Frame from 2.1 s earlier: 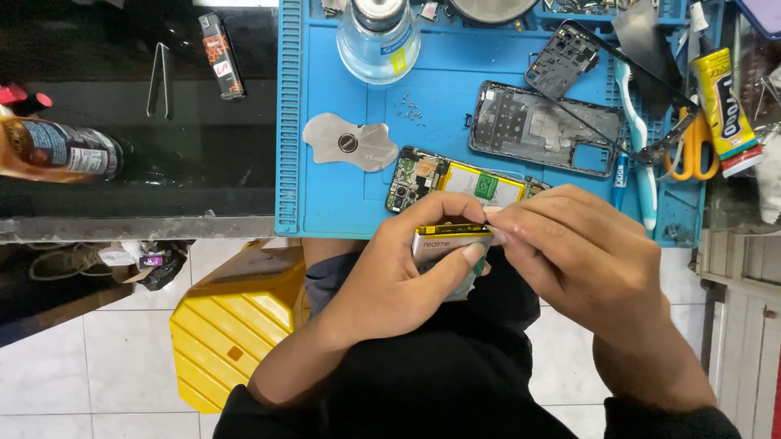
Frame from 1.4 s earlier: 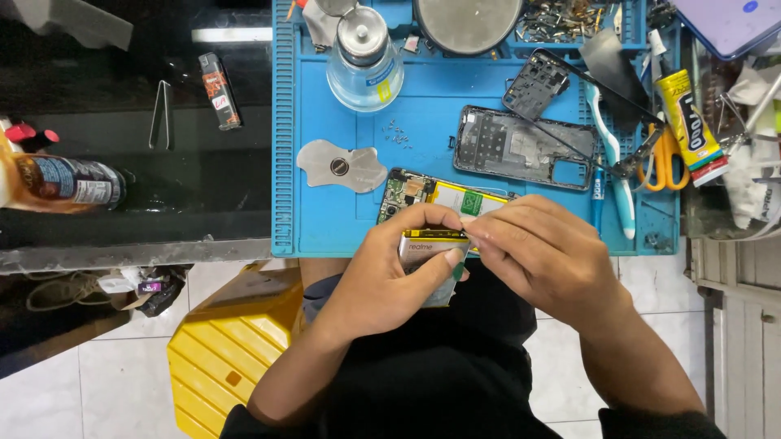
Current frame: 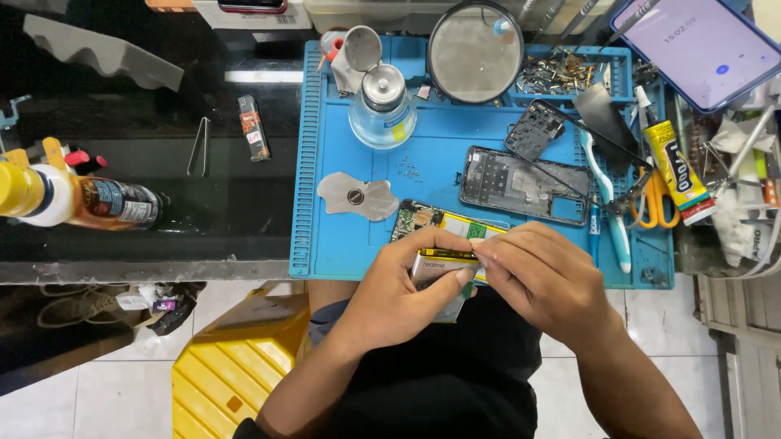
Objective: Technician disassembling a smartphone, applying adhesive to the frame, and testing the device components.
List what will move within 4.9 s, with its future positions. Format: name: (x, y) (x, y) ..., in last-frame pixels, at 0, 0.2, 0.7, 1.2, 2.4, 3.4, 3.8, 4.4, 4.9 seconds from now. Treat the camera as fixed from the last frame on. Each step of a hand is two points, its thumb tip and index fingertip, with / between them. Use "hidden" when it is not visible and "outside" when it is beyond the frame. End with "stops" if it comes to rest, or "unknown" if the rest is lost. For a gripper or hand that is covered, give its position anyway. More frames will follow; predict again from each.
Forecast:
silver realme battery with yellow edges: (443, 276) (444, 274) (432, 268) (269, 217) (258, 214) stops
black smartphone with exposed internals: (461, 230) (461, 230) (461, 230) (461, 230) (461, 230) (461, 230) (461, 230) (439, 238) (440, 246)
left hand: (464, 276)/(473, 246) (467, 274)/(474, 245) (457, 273)/(465, 241) (281, 198)/(236, 176) (250, 205)/(240, 185) (256, 209)/(251, 194) (248, 214)/(245, 202) (246, 215)/(244, 207) (249, 218)/(248, 208)
right hand: (475, 256)/(477, 252) (478, 255)/(478, 250) (498, 246)/(505, 250) (596, 227)/(602, 225) (587, 240)/(591, 236) (482, 296)/(505, 230) (486, 301)/(513, 225) (464, 288)/(471, 237) (474, 297)/(496, 217)

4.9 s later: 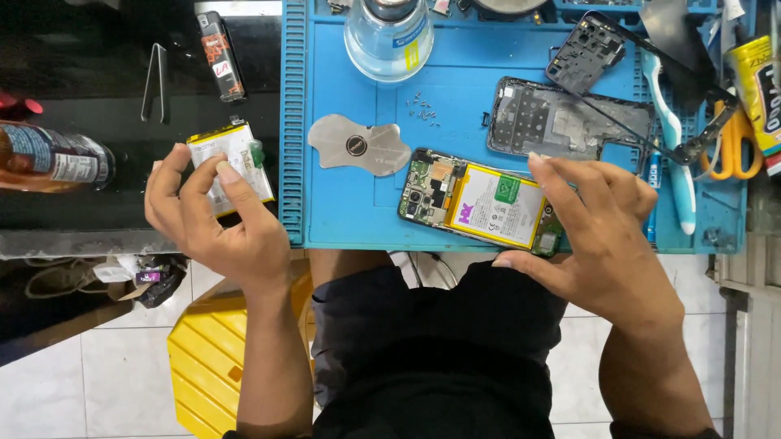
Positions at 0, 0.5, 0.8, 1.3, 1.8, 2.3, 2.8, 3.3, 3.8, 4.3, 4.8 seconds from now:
black smartphone with exposed internals: (481, 202) (482, 202) (486, 207) (485, 209) (501, 214) (496, 225) (474, 215) (488, 235) (490, 240) (504, 229) (509, 241)
left hand: (220, 172)/(218, 159) (220, 176)/(223, 165) (214, 191)/(215, 176) (304, 252)/(314, 235) (379, 259)/(357, 220) (492, 258)/(480, 227) (460, 244)/(450, 223) (482, 261)/(479, 236) (483, 267)/(482, 238) (490, 243)/(478, 205) (547, 294)/(487, 185)
right hand: (503, 264)/(536, 166) (505, 264)/(541, 166) (509, 265)/(540, 156) (508, 261)/(520, 163) (513, 272)/(583, 169) (498, 292)/(589, 189) (538, 298)/(601, 198) (547, 293)/(568, 221) (571, 277)/(564, 215) (545, 277)/(569, 234) (521, 272)/(543, 255)

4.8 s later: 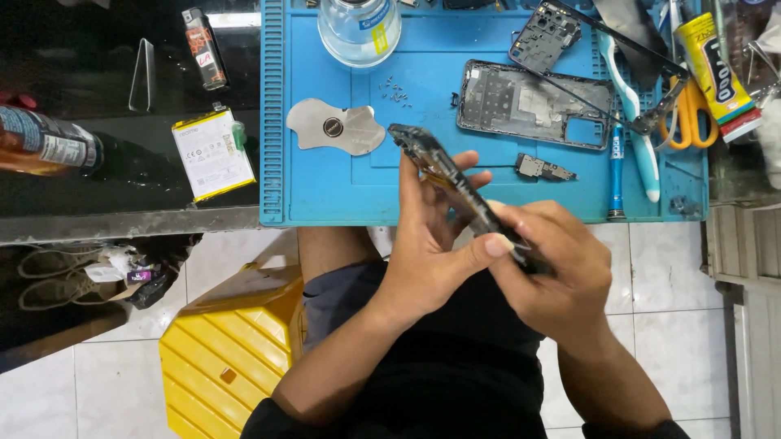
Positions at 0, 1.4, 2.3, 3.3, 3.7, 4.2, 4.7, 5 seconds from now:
black smartphone with exposed internals: (467, 198) (447, 226) (457, 197) (457, 192) (457, 192) (448, 187) (446, 182) (445, 181)
left hand: (501, 240)/(446, 148) (386, 273)/(510, 154) (391, 214)/(502, 144) (396, 211)/(509, 147) (395, 215)/(511, 148) (382, 204)/(504, 139) stops
right hand: (484, 231)/(501, 211) (519, 340)/(491, 227) (539, 302)/(512, 216) (500, 336)/(470, 237) (534, 326)/(506, 219) (520, 355)/(468, 253) (572, 363)/(507, 267) (585, 357)/(520, 261)

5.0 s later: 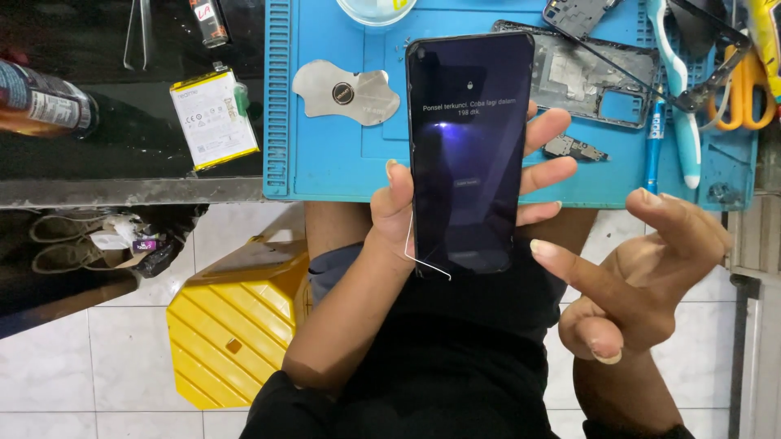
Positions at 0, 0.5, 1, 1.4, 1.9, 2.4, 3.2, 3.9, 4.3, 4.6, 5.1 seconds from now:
black smartphone with exposed internals: (467, 156) (470, 158) (479, 168) (469, 163) (461, 153) (458, 159) (466, 163) (458, 166) stops
left hand: (395, 174)/(533, 107) (395, 173)/(530, 106) (419, 195)/(495, 157) (410, 183)/(460, 188) (394, 173)/(527, 100) (389, 172)/(522, 107) (405, 169)/(466, 175) (386, 188)/(520, 113) (387, 187)/(517, 107) (383, 180)/(517, 101) (388, 191)/(519, 105)
right hand: (614, 357)/(544, 248) (592, 349)/(534, 240) (511, 300)/(496, 159) (522, 304)/(480, 166) (544, 330)/(480, 229) (538, 328)/(498, 227) (482, 304)/(455, 196) (511, 318)/(482, 216) (477, 320)/(450, 214) (522, 317)/(487, 217) (460, 332)/(438, 226)

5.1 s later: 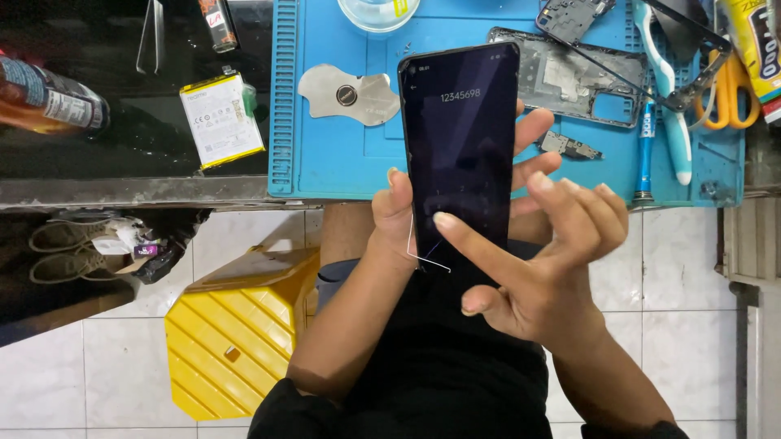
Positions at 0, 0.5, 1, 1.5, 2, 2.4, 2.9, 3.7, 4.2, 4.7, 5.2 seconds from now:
black smartphone with exposed internals: (460, 159) (457, 154) (454, 152) (457, 151) (459, 151) (456, 150) (455, 150) (494, 164) (470, 129) (476, 71) (491, 51)
left hand: (393, 181)/(517, 105) (390, 171)/(517, 104) (387, 168)/(513, 98) (392, 167)/(513, 98) (393, 170)/(513, 99) (389, 166)/(513, 96) (392, 169)/(510, 96) (443, 193)/(499, 153) (423, 147)/(513, 74) (417, 67)/(501, 64) (438, 32)/(469, 29)
right hand: (464, 317)/(441, 218) (508, 313)/(471, 229) (557, 328)/(502, 240) (533, 310)/(484, 234) (536, 310)/(485, 234) (555, 350)/(494, 261) (537, 320)/(495, 242) (514, 281)/(494, 117) (582, 184)/(587, 84) (550, 126)/(513, 98) (543, 100)/(518, 74)

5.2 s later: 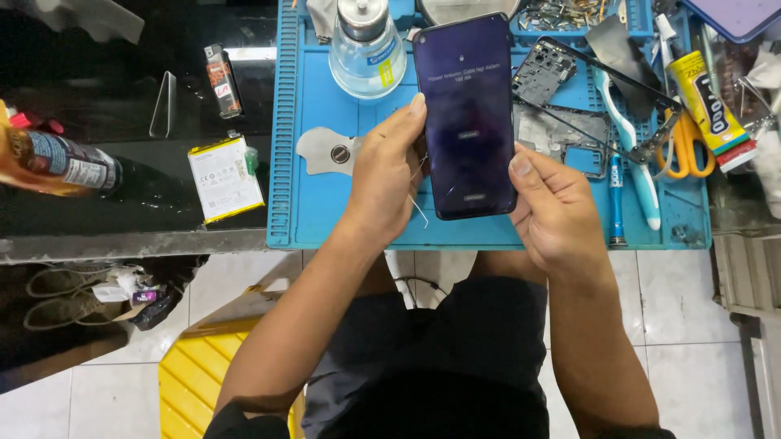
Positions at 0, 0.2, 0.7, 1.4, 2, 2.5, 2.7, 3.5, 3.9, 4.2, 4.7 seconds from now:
black smartphone with exposed internals: (467, 118) (475, 104) (452, 107) (446, 130) (438, 123) (456, 134) (462, 136) (454, 134) (469, 134) stops
left hand: (419, 105)/(447, 101) (423, 91)/(453, 98) (443, 94)/(462, 74) (399, 83)/(491, 82) (387, 80)/(482, 78) (409, 95)/(479, 102) (413, 95)/(481, 103) (451, 140)/(450, 53) (491, 163)/(443, 57) (499, 181)/(440, 54) (499, 176)/(441, 53)
right hand: (517, 160)/(493, 136) (526, 150)/(503, 125) (464, 179)/(476, 137) (529, 157)/(543, 129) (507, 188)/(517, 163) (505, 135)/(522, 122) (507, 132)/(526, 122) (476, 168)/(476, 142) (504, 153)/(496, 141) (510, 161)/(506, 146) (512, 159)/(509, 145)

